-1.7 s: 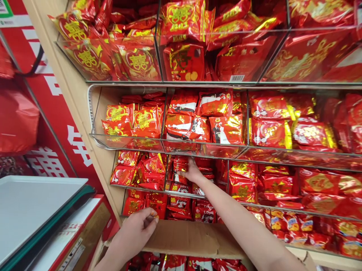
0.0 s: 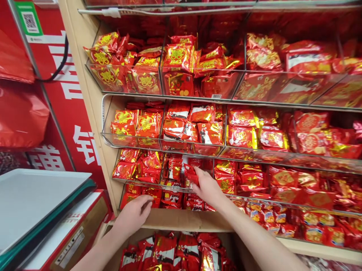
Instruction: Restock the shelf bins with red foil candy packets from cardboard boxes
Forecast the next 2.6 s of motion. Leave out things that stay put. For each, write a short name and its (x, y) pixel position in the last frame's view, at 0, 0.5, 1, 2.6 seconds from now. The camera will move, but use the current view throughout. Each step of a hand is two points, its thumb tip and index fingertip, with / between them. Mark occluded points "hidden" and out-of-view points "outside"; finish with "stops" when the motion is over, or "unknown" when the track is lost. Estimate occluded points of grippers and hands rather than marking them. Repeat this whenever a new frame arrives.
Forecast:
bunch of red foil candy packets: (191, 175) (187, 211) (191, 220) outside
left hand: (152, 203)/(155, 204) (186, 213)/(181, 191) (177, 223)/(176, 194) outside/(198, 268)
right hand: (194, 183)/(193, 168) (190, 244)/(189, 214) (213, 220)/(210, 210) outside/(190, 239)

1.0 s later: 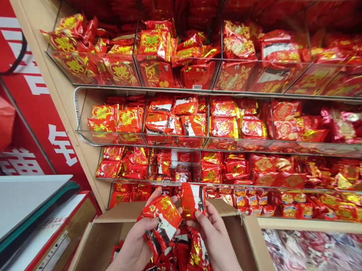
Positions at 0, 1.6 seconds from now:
bunch of red foil candy packets: (174, 213) (180, 264)
left hand: (160, 218)/(162, 190) (177, 263)/(184, 257)
right hand: (196, 211)/(195, 201) outside/(176, 232)

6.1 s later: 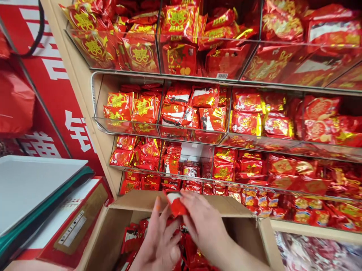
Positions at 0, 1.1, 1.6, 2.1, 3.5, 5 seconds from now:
bunch of red foil candy packets: (176, 205) (171, 164) stops
bunch of red, white and gold candy packets: hidden hidden hidden outside (169, 267) (182, 262)
red and gold foil candy packet: hidden hidden hidden hidden (203, 258) outside
right hand: (184, 215)/(177, 200) (174, 164)/(177, 153) (177, 157)/(180, 153) outside/(201, 228) (215, 235)/(208, 217) (229, 261)/(224, 261)

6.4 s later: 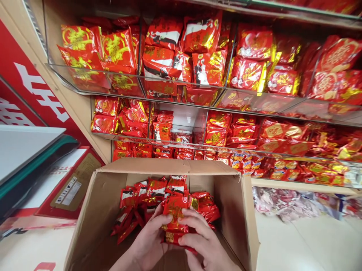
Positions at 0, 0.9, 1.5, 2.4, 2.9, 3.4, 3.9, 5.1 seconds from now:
bunch of red, white and gold candy packets: (174, 215) (159, 213) (151, 216) (151, 210) hidden hidden hidden hidden
red foil packet with dark lettering: hidden (196, 229) (177, 244) hidden hidden hidden (176, 234) (176, 234)
red foil packet with wedding couple print: hidden hidden hidden (187, 155) (172, 128) (158, 135) stops
left hand: (173, 217)/(172, 201) (153, 210)/(155, 201) (147, 215)/(149, 207) (142, 150)/(147, 141) (139, 149)/(145, 137) (138, 150)/(145, 139) (150, 207)/(163, 200) (151, 190)/(159, 182)
right hand: (191, 248)/(176, 247) (202, 220)/(201, 219) (183, 244)/(184, 233) (196, 160)/(202, 149) (173, 124)/(171, 119) (159, 129)/(159, 130) (183, 225)/(171, 219) (206, 227)/(197, 214)

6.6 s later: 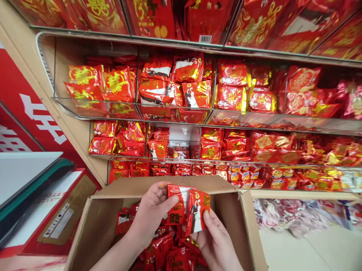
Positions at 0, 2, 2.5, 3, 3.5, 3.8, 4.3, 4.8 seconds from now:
stack of red wedding couple packets: (188, 206) (176, 139) stops
left hand: (178, 197)/(172, 187) (146, 185)/(151, 183) (149, 186)/(152, 184) (149, 187)/(152, 185) (148, 187)/(151, 186) (155, 187)/(155, 185) stops
right hand: (204, 214)/(197, 207) (172, 136)/(174, 137) (174, 138)/(176, 139) unknown

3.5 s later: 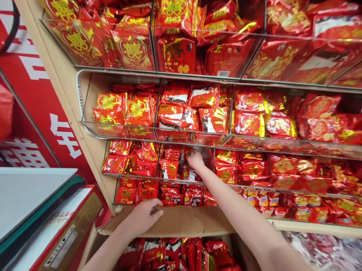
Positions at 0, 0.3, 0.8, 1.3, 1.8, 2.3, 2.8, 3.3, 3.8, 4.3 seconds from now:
handful of red and gold foil packets: hidden outside outside outside outside (230, 260) (234, 267) stops
red and gold foil candy packet: hidden outside outside outside outside outside outside (198, 270) (194, 257) outside
left hand: (162, 210)/(164, 208) (169, 210)/(168, 207) (171, 212)/(169, 208) (170, 210)/(168, 207) (167, 206)/(168, 197) outside/(204, 259) unknown

